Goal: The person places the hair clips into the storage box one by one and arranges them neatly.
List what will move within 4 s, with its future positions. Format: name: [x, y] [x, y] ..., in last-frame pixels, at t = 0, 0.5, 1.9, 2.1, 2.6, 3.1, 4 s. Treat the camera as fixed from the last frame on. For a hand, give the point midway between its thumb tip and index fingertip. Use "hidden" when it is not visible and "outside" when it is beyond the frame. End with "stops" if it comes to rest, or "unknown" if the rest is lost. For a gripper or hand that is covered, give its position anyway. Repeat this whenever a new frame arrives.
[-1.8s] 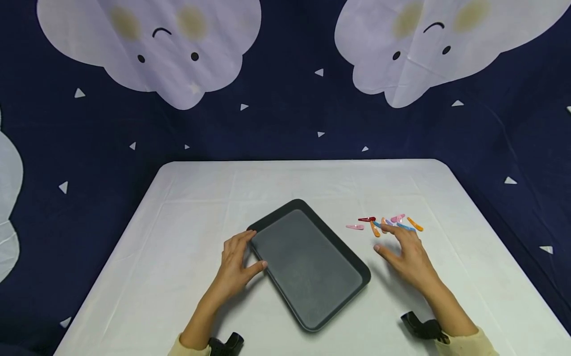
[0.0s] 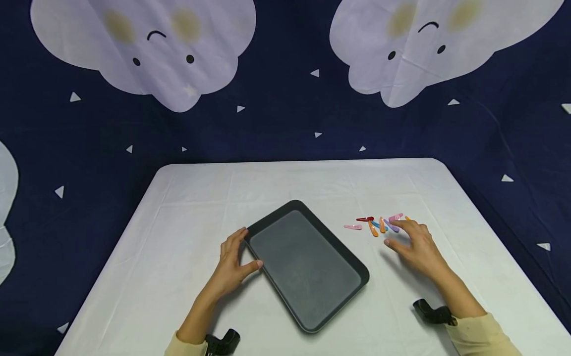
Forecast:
dark gray rectangular tray: [307, 265] [307, 265] [308, 266] [309, 268] [314, 274] stops

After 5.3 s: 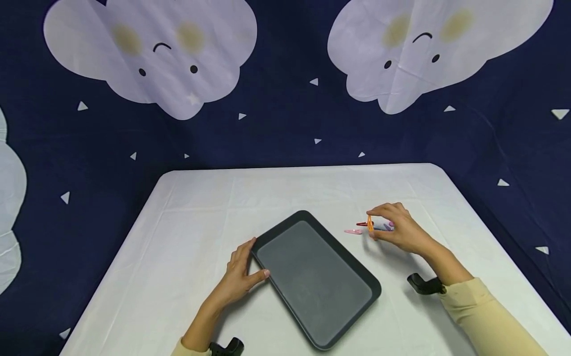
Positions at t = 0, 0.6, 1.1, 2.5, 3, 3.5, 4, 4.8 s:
orange hair clip: [370, 224] [350, 230] [332, 238] [294, 264] [285, 274] [280, 280] stops
right hand: [370, 226] [348, 231] [330, 240] [292, 265] [283, 275] [278, 281] [276, 284] [276, 286]

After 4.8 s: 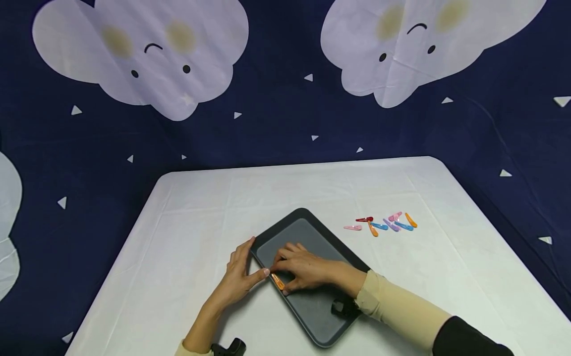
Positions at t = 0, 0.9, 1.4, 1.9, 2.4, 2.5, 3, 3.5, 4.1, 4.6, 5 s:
right hand: [276, 284] [301, 250] [330, 227] [354, 222] [365, 226] [367, 226] [372, 227] stops

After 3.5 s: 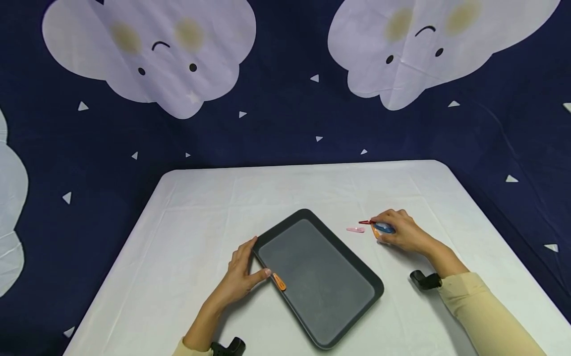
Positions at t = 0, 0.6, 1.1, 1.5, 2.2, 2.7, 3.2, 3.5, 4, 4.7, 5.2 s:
orange hair clip: [376, 232] [375, 232] [375, 232] [375, 231] [370, 227] [359, 227] [347, 230] [339, 234] [326, 239] [310, 250] [302, 258]
right hand: [376, 230] [376, 230] [375, 230] [374, 230] [371, 228] [359, 227] [346, 230] [337, 235] [324, 239] [309, 251] [300, 258]

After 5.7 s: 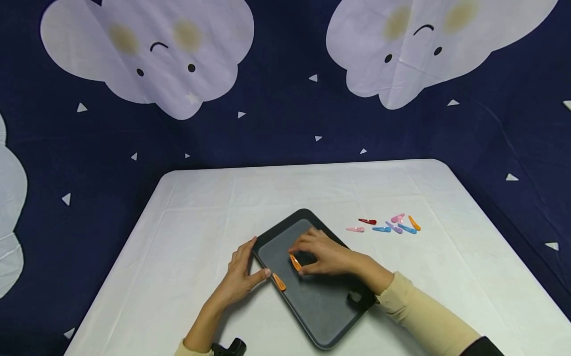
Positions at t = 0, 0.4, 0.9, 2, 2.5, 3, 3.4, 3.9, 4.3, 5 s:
orange hair clip: [295, 263] [292, 268] [288, 275] [285, 279] stops
right hand: [295, 264] [290, 269] [286, 276] [282, 280] [282, 281] [283, 280] [287, 271] [295, 256] [305, 246] [334, 227]

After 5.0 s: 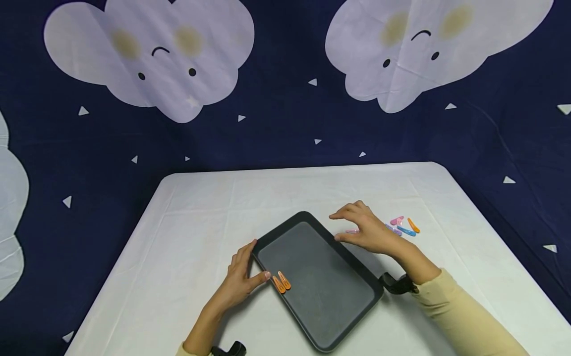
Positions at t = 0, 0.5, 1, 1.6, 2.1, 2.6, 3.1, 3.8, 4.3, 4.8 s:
right hand: [334, 229] [349, 225] [358, 225] [362, 221] [365, 222] [365, 225] [360, 229] [353, 229] stops

